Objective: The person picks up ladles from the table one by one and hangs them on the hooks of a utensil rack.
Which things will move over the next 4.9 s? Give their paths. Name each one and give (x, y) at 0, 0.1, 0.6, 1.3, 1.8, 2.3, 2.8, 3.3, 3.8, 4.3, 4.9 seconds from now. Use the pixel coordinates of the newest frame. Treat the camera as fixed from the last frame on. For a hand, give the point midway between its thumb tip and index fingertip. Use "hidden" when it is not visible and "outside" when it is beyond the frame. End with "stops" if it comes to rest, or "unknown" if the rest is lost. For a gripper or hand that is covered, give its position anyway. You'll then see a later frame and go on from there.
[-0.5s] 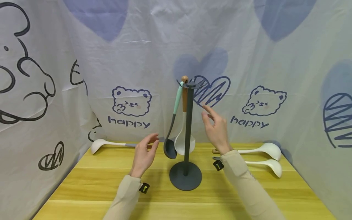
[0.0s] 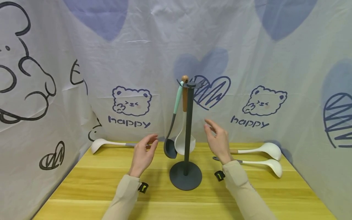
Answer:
white ladle with light gray handle: (121, 144) (121, 144) (121, 144) (121, 144) (121, 144) (121, 144) (121, 144) (121, 144) (118, 144) (118, 147) (117, 152)
left hand: (158, 137) (158, 137) (157, 138) (152, 141) (145, 142) (143, 144) (137, 144) (132, 145) (131, 146) (129, 148) (126, 149)
right hand: (202, 121) (203, 123) (206, 132) (211, 138) (210, 140) (209, 144) (209, 144) (208, 145) (207, 145) (207, 146) (205, 147)

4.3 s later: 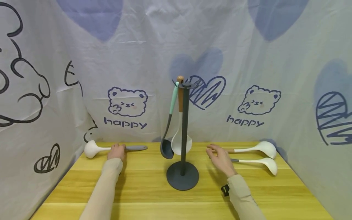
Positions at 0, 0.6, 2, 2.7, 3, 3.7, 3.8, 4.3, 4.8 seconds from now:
white ladle with light gray handle: (114, 149) (113, 153) (132, 134) (138, 134) (141, 132) (152, 124) (153, 123) (158, 121) (160, 118)
left hand: (126, 149) (122, 150) (135, 136) (141, 135) (144, 134) (155, 125) (155, 124) (160, 125) (162, 120)
right hand: (204, 146) (202, 147) (200, 145) (196, 133) (195, 126) (192, 110) (194, 106) (200, 88) (196, 82)

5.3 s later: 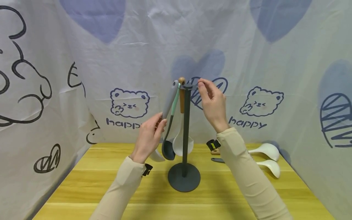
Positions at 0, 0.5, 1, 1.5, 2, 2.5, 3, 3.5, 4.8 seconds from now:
white ladle with light gray handle: (164, 118) (165, 119) (167, 121) (169, 123) (169, 125) (171, 126) stops
left hand: (166, 121) (166, 123) (168, 126) (171, 128) (171, 129) (172, 128) (173, 136) (168, 135) (160, 137)
right hand: (196, 84) (196, 84) (196, 84) (196, 84) (196, 85) (197, 85) (198, 86) (200, 96) (207, 135)

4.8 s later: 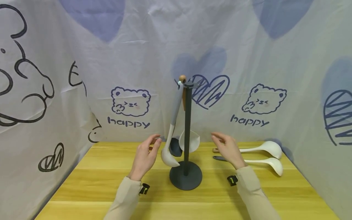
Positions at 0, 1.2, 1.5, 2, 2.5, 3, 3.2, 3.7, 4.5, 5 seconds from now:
white ladle with dark gray handle: (247, 161) (247, 161) (247, 161) (244, 164) (244, 165) (244, 167) (242, 168) (241, 168) (240, 164) (241, 161)
left hand: (161, 136) (159, 137) (159, 138) (159, 139) (157, 136) (157, 135) (157, 135) (157, 136) (156, 132) (160, 120)
right hand: (209, 133) (231, 150) (238, 156) (242, 159) (243, 160) (241, 162) (240, 162) (239, 161) (240, 158) (239, 154)

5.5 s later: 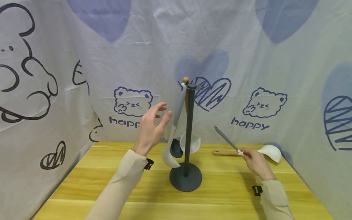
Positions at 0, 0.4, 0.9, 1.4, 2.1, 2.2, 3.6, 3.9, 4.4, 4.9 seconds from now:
white ladle with dark gray handle: (240, 153) (238, 147) (230, 138) (224, 129) (217, 121) (217, 120) (210, 120) (208, 121) stops
left hand: (168, 109) (174, 97) (182, 81) (187, 78) (189, 80) stops
right hand: (236, 150) (234, 144) (225, 136) (218, 128) (212, 120) (213, 119) (206, 119) (204, 119) stops

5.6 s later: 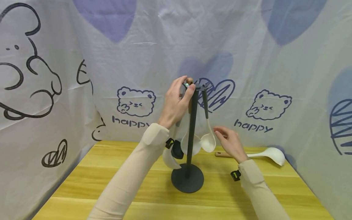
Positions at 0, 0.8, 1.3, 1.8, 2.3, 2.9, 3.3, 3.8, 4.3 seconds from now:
left hand: (189, 82) (181, 97) (176, 111) (170, 119) (167, 123) (165, 129) (164, 136) stops
right hand: (211, 129) (217, 136) (221, 141) (228, 144) (235, 150) (241, 152) (246, 157) (245, 159) (243, 156)

